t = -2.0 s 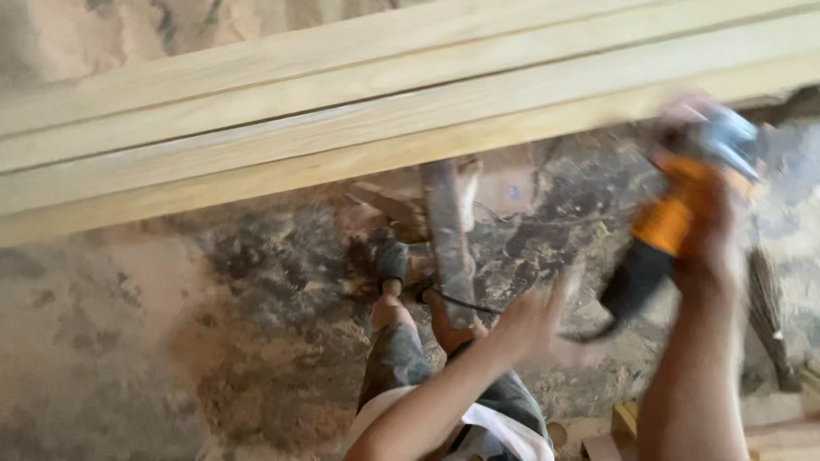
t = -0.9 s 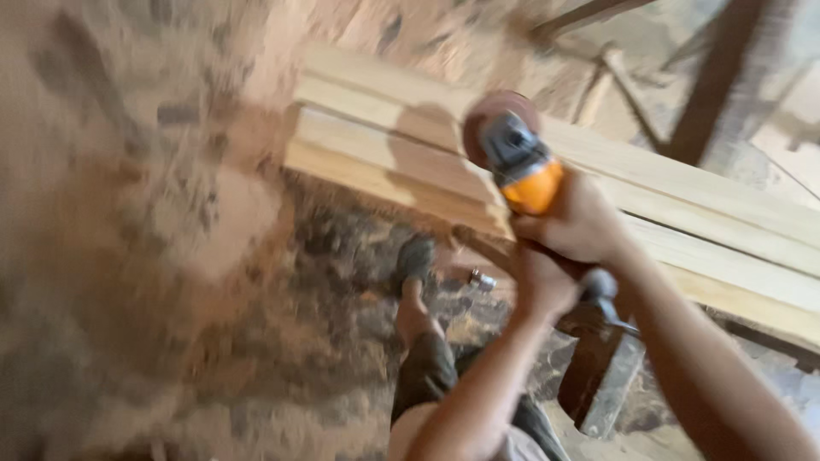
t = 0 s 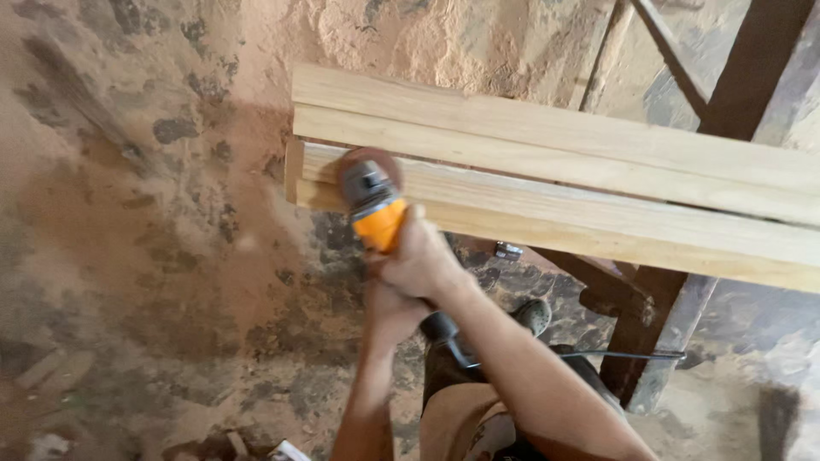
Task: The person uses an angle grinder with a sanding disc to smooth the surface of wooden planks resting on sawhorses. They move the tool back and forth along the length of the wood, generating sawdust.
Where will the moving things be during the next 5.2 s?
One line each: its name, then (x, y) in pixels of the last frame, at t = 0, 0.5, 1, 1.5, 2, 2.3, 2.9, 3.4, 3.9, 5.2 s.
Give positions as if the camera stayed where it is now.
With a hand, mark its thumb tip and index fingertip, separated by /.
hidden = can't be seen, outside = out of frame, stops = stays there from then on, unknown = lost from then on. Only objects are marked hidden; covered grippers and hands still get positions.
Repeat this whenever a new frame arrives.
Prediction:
orange angle grinder with sanding disc: (379, 223) (540, 236) (693, 231) outside outside outside outside outside outside (647, 159)
left hand: (444, 285)/(434, 259) (581, 311)/(559, 276) (717, 314)/(694, 279) outside outside outside outside outside outside (679, 229)/(624, 172)
right hand: (373, 259)/(405, 231) (531, 268)/(565, 243) (686, 265)/(695, 245) outside outside outside outside outside outside (691, 146)/(625, 126)

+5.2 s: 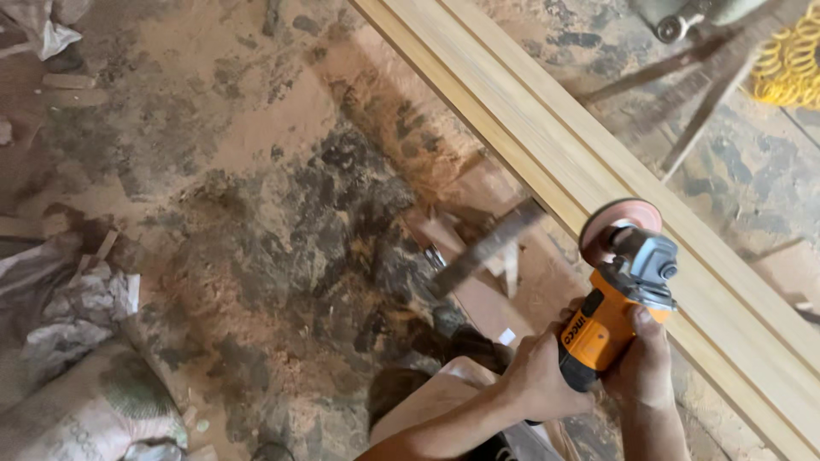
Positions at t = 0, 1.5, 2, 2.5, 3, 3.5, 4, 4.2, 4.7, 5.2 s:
orange angle grinder with sanding disc: (607, 314) (402, 192) (366, 164) (384, 190) (392, 201) (373, 165) (362, 151) (390, 195) (402, 213) (387, 177)
left hand: (601, 392)/(584, 318) (379, 250)/(385, 209) (350, 221)/(356, 179) (369, 240)/(384, 205) (372, 226)/(387, 193) (347, 195)/(369, 160) (344, 197)/(361, 165) (365, 234)/(385, 199) (373, 244)/(397, 209) (375, 247)/(385, 212)
right hand: (644, 314)/(605, 282) (395, 172)/(390, 185) (357, 145)/(361, 162) (376, 176)/(381, 191) (389, 196)/(386, 200) (367, 153)/(367, 164) (351, 135)/(362, 152) (383, 180)/(388, 192) (397, 203)/(396, 208) (376, 166)/(384, 180)

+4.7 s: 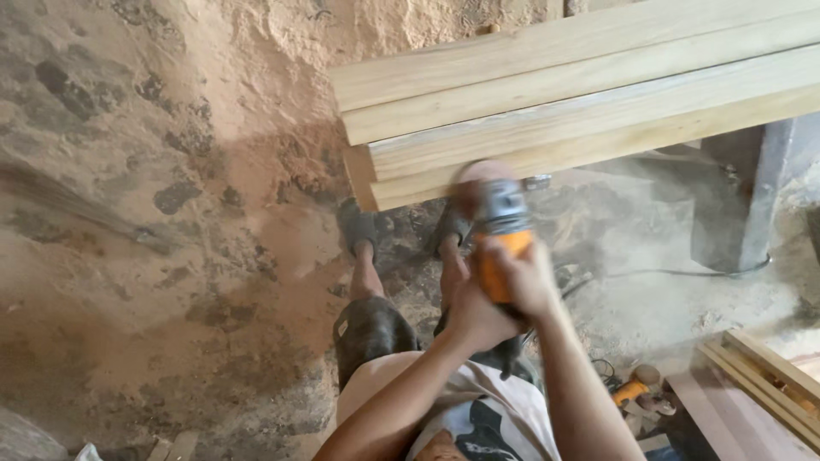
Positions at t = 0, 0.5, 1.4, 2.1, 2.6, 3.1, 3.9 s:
orange angle grinder with sanding disc: (505, 241) (463, 245) (682, 185) (665, 196) (776, 157) (705, 184) (445, 213)
left hand: (535, 308)/(491, 238) (537, 306)/(497, 264) (687, 272)/(649, 222) (730, 269)/(678, 214) outside/(749, 163) (754, 248)/(685, 179) (528, 254)/(474, 219)
right hand: (492, 241)/(488, 238) (459, 270)/(465, 250) (681, 180)/(666, 183) (659, 203)/(657, 185) (776, 154)/(755, 154) (701, 184)/(689, 168) (431, 229)/(455, 206)

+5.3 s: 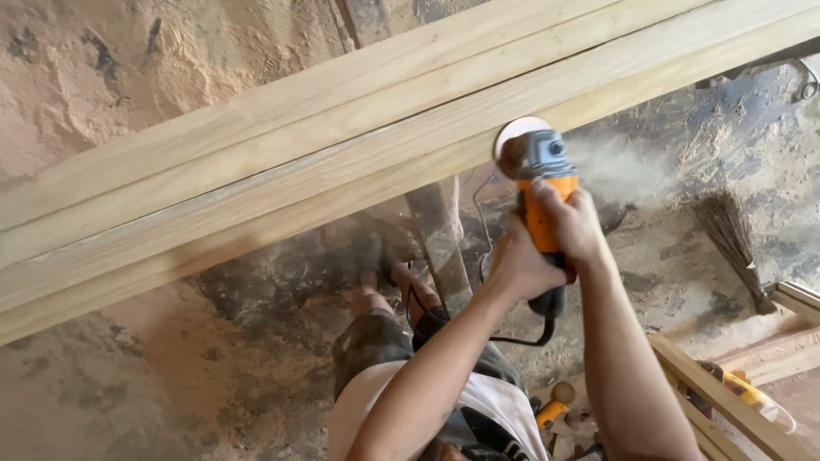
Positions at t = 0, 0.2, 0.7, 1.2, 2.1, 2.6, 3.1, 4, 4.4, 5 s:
orange angle grinder with sanding disc: (546, 192) (464, 229) (509, 228) (654, 189) (745, 224) (615, 246) (406, 271) (618, 221) (641, 213) (420, 254)
left hand: (572, 278)/(520, 216) (519, 300)/(463, 241) (574, 294)/(504, 230) (678, 280)/(619, 197) (444, 359)/(445, 361) (627, 357)/(568, 270) (489, 319)/(421, 278) (683, 295)/(609, 239) (684, 296)/(617, 232) (501, 308)/(425, 269)
right hand: (535, 193)/(527, 195) (452, 237)/(463, 225) (501, 234)/(512, 215) (662, 181)/(639, 187) (754, 243)/(741, 204) (595, 285)/(590, 237) (402, 286)/(408, 263) (619, 224)/(608, 214) (646, 212)/(627, 211) (415, 269)/(415, 249)

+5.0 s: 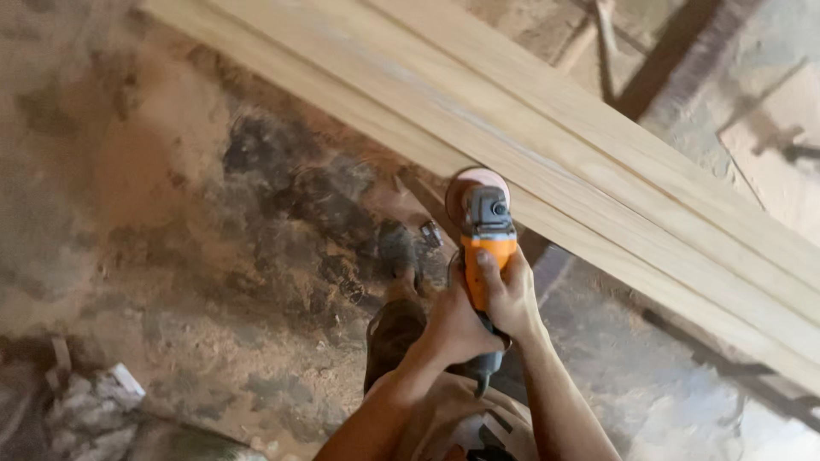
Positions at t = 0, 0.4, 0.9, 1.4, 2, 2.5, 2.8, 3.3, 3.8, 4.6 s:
orange angle grinder with sanding disc: (488, 252) (359, 151) (176, 33) (288, 129) (467, 266) (525, 327) (559, 371) (518, 363) (525, 377) (588, 456)
left hand: (510, 344)/(473, 267) (397, 232)/(350, 174) (241, 107)/(206, 64) (342, 211)/(297, 152) (503, 359)/(472, 285) (547, 419)/(514, 336) outside/(559, 385) outside/(504, 365) outside/(515, 387) outside/(551, 451)
right hand: (485, 257)/(485, 246) (342, 148)/(366, 152) (152, 30)/(214, 51) (266, 129)/(309, 139) (458, 273)/(478, 274) (534, 346)/(526, 325) (561, 380)/(561, 367) (513, 369)/(523, 359) (518, 382)/(530, 370) (597, 458)/(588, 441)

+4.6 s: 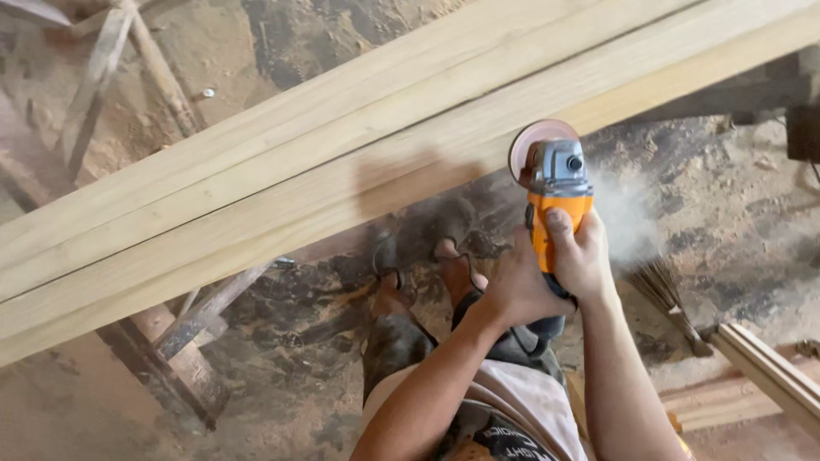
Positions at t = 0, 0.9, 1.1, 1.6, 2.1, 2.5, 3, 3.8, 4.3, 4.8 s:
orange angle grinder with sanding disc: (559, 207) (483, 245) (516, 238) (667, 191) (624, 180) (404, 229) (401, 234) (651, 213) (600, 235) (616, 273)
left hand: (575, 301)/(539, 232) (542, 313)/(498, 254) (574, 316)/(526, 252) (709, 274)/(652, 206) (665, 251)/(603, 198) (480, 267)/(413, 235) (489, 282)/(416, 242) (715, 303)/(657, 235) (649, 310)/(610, 255) (678, 348)/(632, 287)
right hand: (551, 208)/(547, 197) (469, 257)/(488, 228) (502, 249)/(516, 222) (667, 192)/(662, 178) (624, 186)/(611, 168) (402, 246)/(416, 218) (397, 255)/(425, 233) (652, 224)/(656, 207) (600, 249)/(609, 223) (615, 287)/(627, 258)

